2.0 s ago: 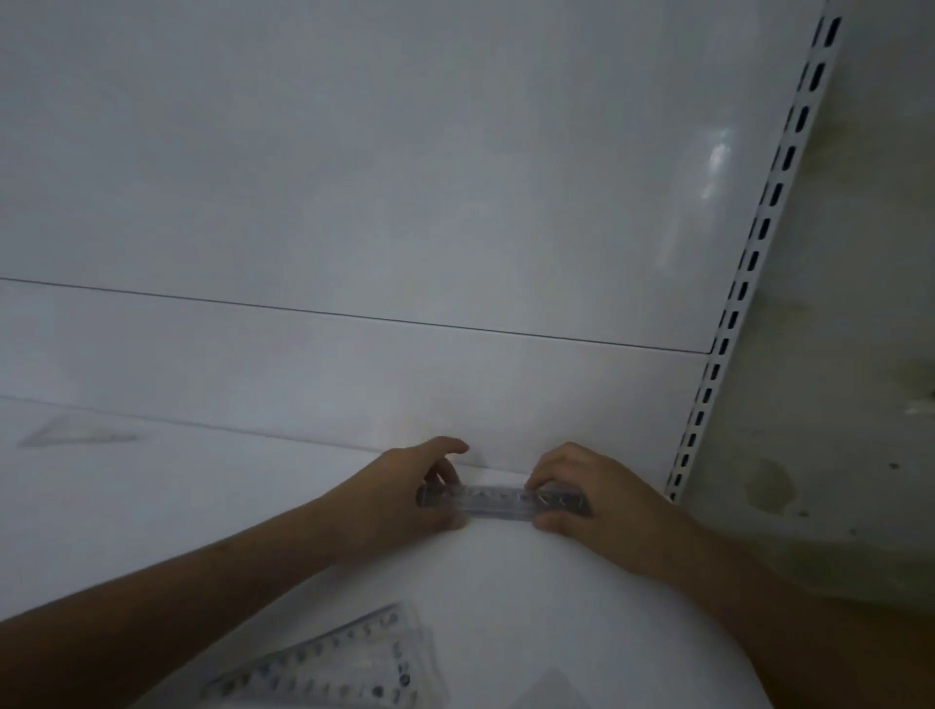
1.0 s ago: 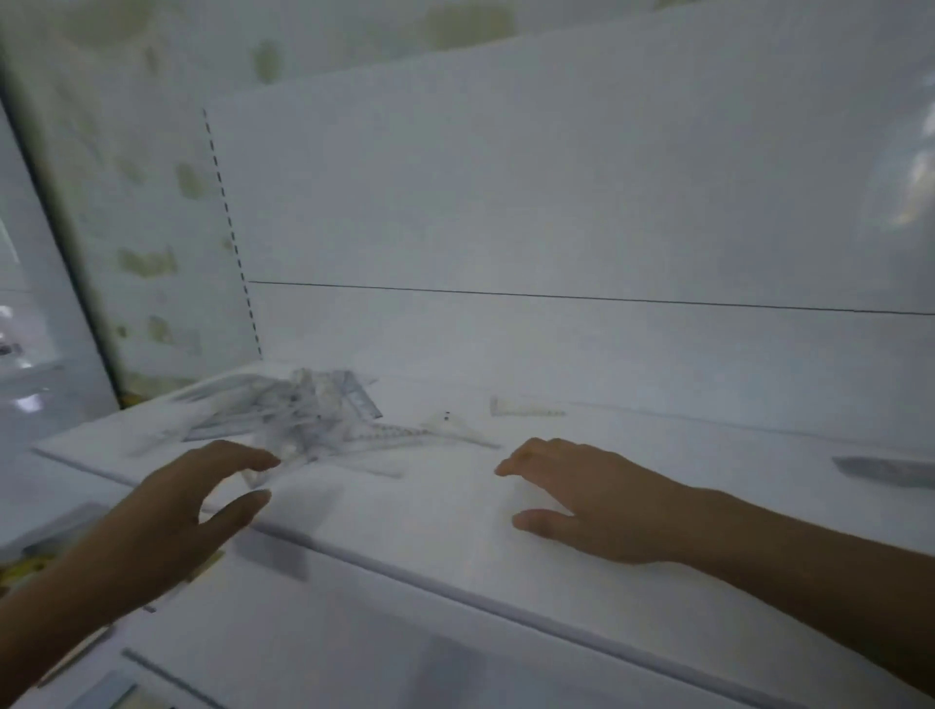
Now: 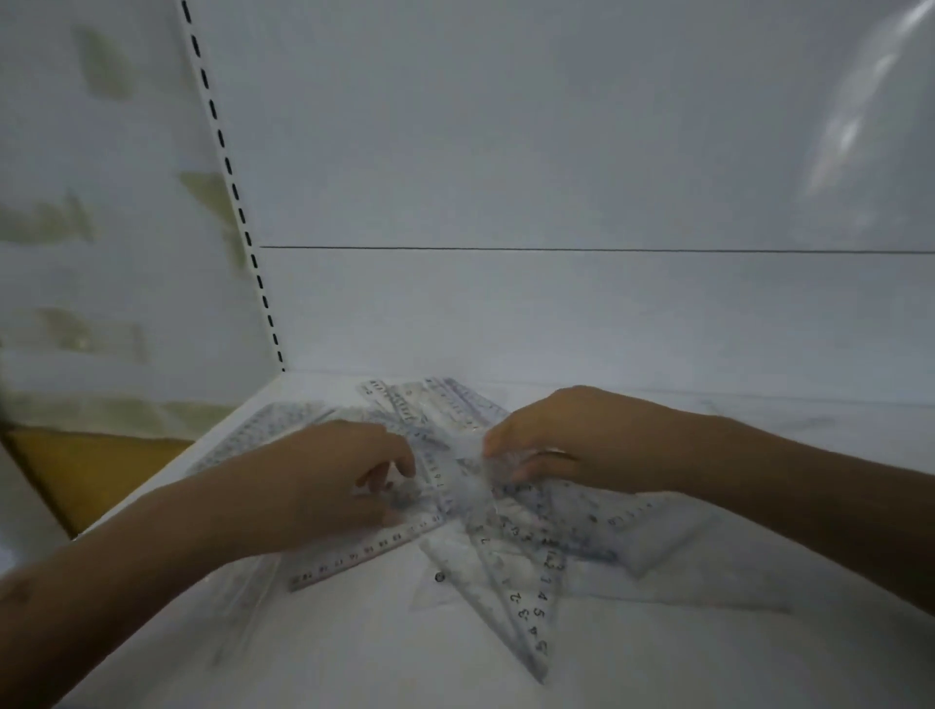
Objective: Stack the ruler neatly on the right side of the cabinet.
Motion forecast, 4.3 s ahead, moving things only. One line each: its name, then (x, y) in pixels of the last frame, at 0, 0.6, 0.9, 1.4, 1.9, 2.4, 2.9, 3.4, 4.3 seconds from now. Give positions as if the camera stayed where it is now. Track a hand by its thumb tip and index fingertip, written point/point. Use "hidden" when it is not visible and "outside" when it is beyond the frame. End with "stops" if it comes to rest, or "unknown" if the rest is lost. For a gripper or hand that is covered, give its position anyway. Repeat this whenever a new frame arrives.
clear straight ruler: hidden hidden (426, 429) (426, 429) (472, 424) (488, 426) (497, 409) (479, 398) (519, 362)
left hand: (416, 507)/(417, 482) (493, 465)/(503, 407) (479, 455)/(495, 398) (437, 423)/(458, 387) (467, 452)/(489, 392) (476, 446)/(494, 390) (472, 440)/(492, 372) (467, 430)/(479, 344) (430, 460)/(464, 387)
right hand: (505, 467)/(480, 447) (508, 466)/(511, 460) (493, 470)/(500, 399) (538, 459)/(529, 435) (586, 452)/(569, 427) (568, 439)/(591, 419) (603, 432)/(598, 416) (569, 415)/(572, 399) (599, 391)/(601, 353)

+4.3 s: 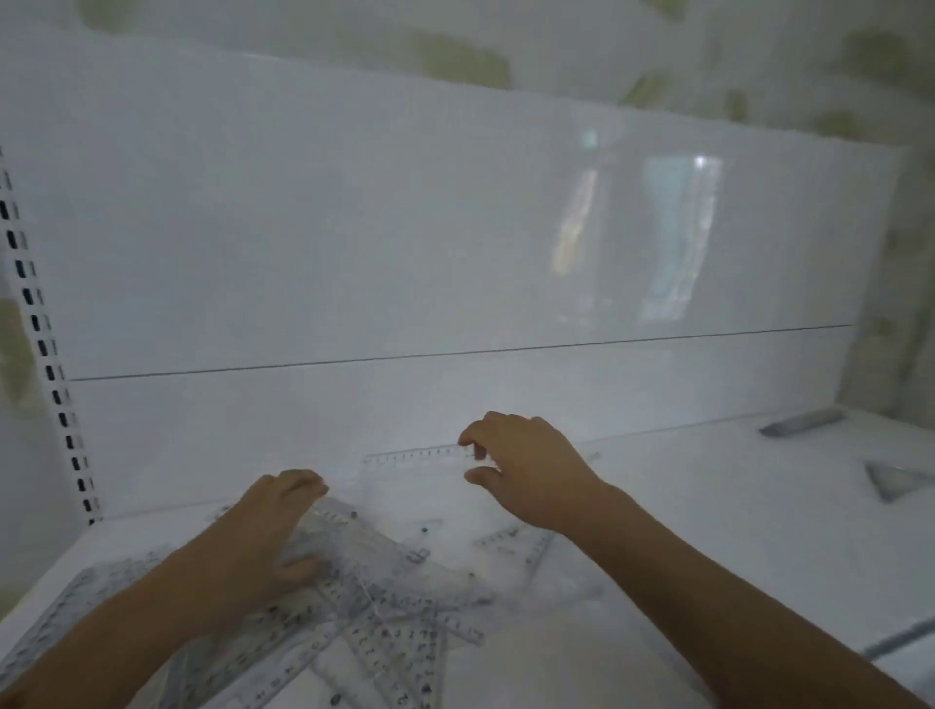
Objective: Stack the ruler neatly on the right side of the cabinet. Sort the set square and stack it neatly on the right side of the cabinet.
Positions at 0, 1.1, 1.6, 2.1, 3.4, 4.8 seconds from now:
clear straight ruler: (427, 458) outside outside outside hidden hidden
small clear set square: (339, 544) outside outside outside hidden hidden
clear ruler with black numbers: (431, 614) hidden hidden hidden hidden (469, 589)
left hand: (331, 562)/(347, 485) outside outside outside (840, 673)/(801, 641) (437, 574)/(450, 552)
right hand: (462, 464)/(458, 434) outside (905, 404)/(887, 394) (837, 419)/(815, 410) (766, 512)/(710, 484) (472, 465)/(462, 479)

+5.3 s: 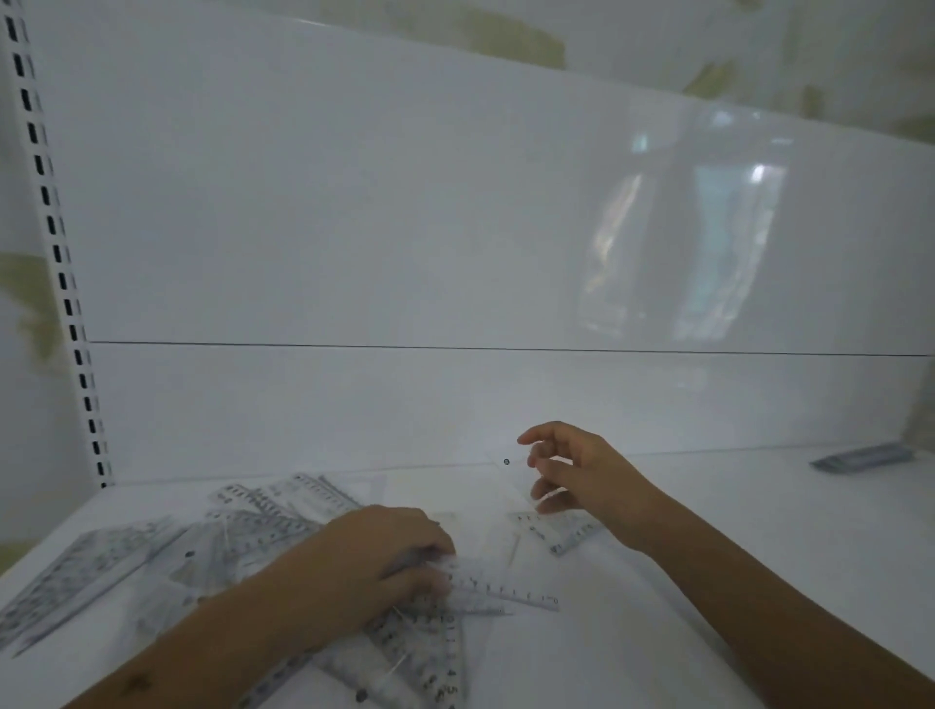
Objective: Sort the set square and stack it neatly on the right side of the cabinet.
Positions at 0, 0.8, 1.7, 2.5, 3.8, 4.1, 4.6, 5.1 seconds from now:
clear ruler with black numbers: (482, 589) (464, 571) (462, 470) outside (886, 450) (891, 450) (897, 451) (880, 450)
long clear set square: (514, 475) (517, 506) (742, 600) outside outside outside outside outside
left hand: (460, 584)/(465, 561) (437, 553)/(460, 535) (431, 476)/(445, 446) outside (883, 460)/(851, 443) (884, 464)/(856, 450) (889, 466)/(855, 445) (859, 461)/(834, 440)
right hand: (539, 462)/(519, 449) (532, 468)/(517, 472) (765, 632)/(732, 554) outside outside outside outside/(931, 512) outside

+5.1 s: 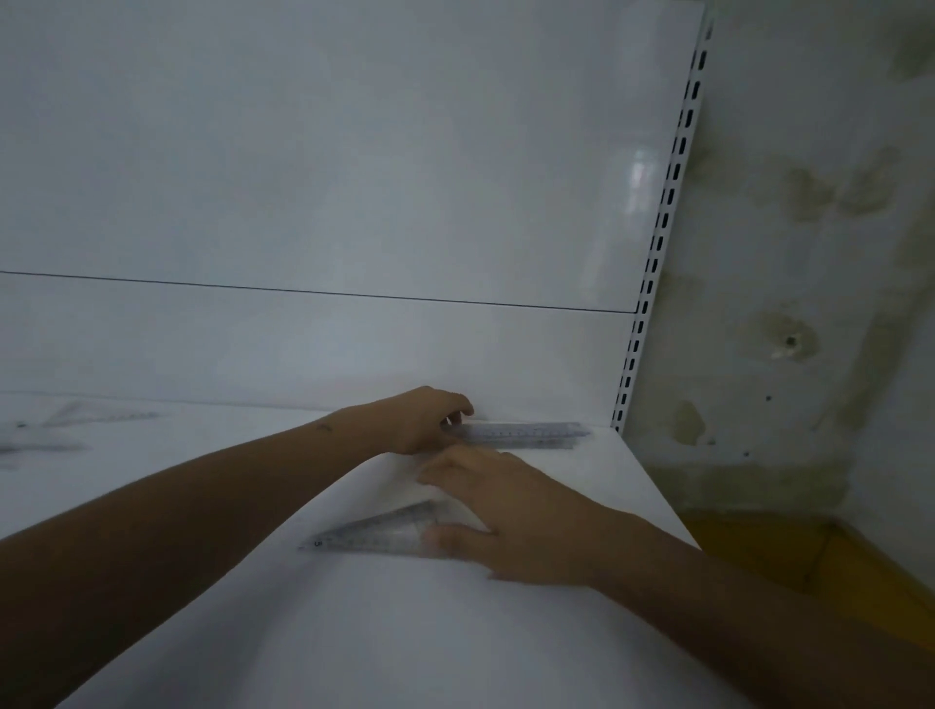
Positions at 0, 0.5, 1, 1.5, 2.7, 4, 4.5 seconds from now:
left hand: (463, 439)/(470, 412) outside/(32, 442) outside outside outside outside outside
right hand: (419, 526)/(415, 474) (36, 546)/(76, 487) outside outside outside outside outside

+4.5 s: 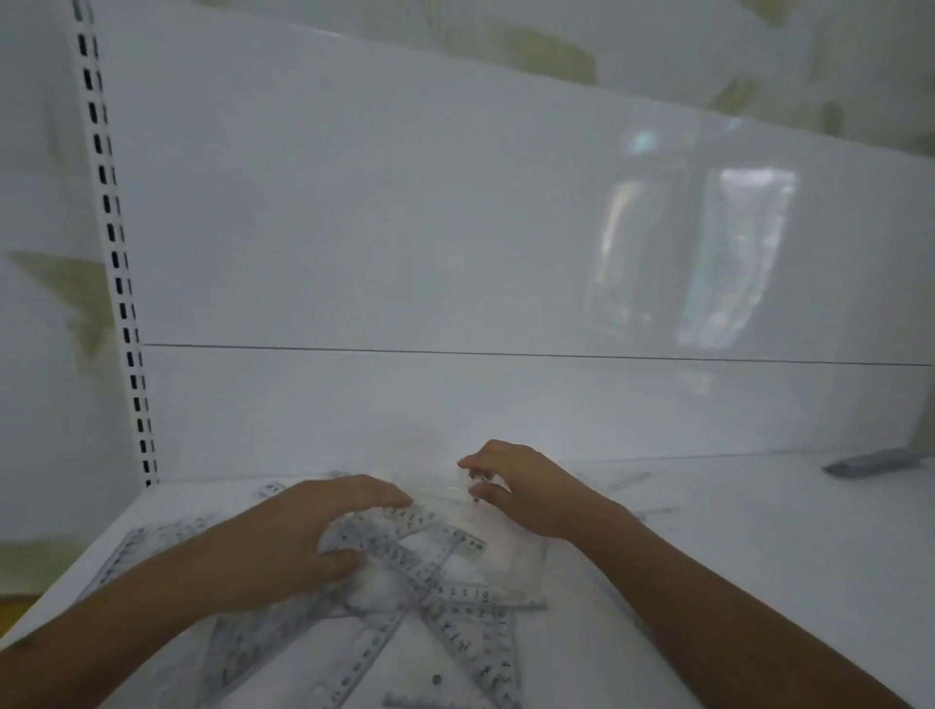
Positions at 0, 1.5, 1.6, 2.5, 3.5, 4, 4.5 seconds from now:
clear straight ruler: (446, 485) outside outside (875, 460) hidden hidden hidden
small numbered clear set square: (365, 544) outside outside outside hidden hidden hidden
left hand: (380, 557)/(413, 498) outside outside outside outside outside (405, 602)/(374, 558)
right hand: (471, 484)/(459, 464) outside outside (902, 461)/(877, 449) outside/(895, 518) outside/(652, 609) (400, 510)/(409, 486)

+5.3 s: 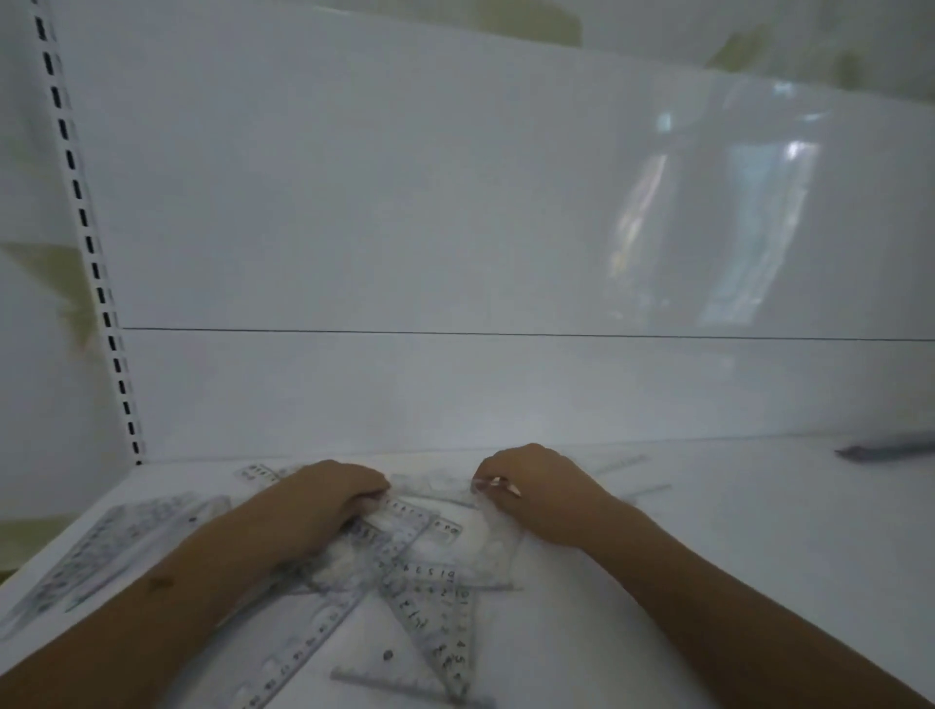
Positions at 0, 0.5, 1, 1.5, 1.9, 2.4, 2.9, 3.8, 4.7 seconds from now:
clear ruler with black numbers: (397, 510) (398, 498) (404, 480) (401, 433) (539, 390) outside outside (917, 438) hidden
clear straight ruler: (446, 487) (450, 486) (454, 473) (483, 468) (765, 508) outside outside (934, 430) hidden
left hand: (377, 493)/(383, 492) (359, 493)/(370, 497) (349, 488)/(416, 457) (356, 472)/(352, 436) (529, 408)/(513, 409) outside outside/(930, 427) outside/(844, 413) outside/(875, 527)
right hand: (484, 481)/(471, 485) (490, 486)/(467, 479) (495, 472)/(476, 464) (521, 459)/(497, 434) (793, 518)/(754, 472) outside outside outside outside/(896, 457)

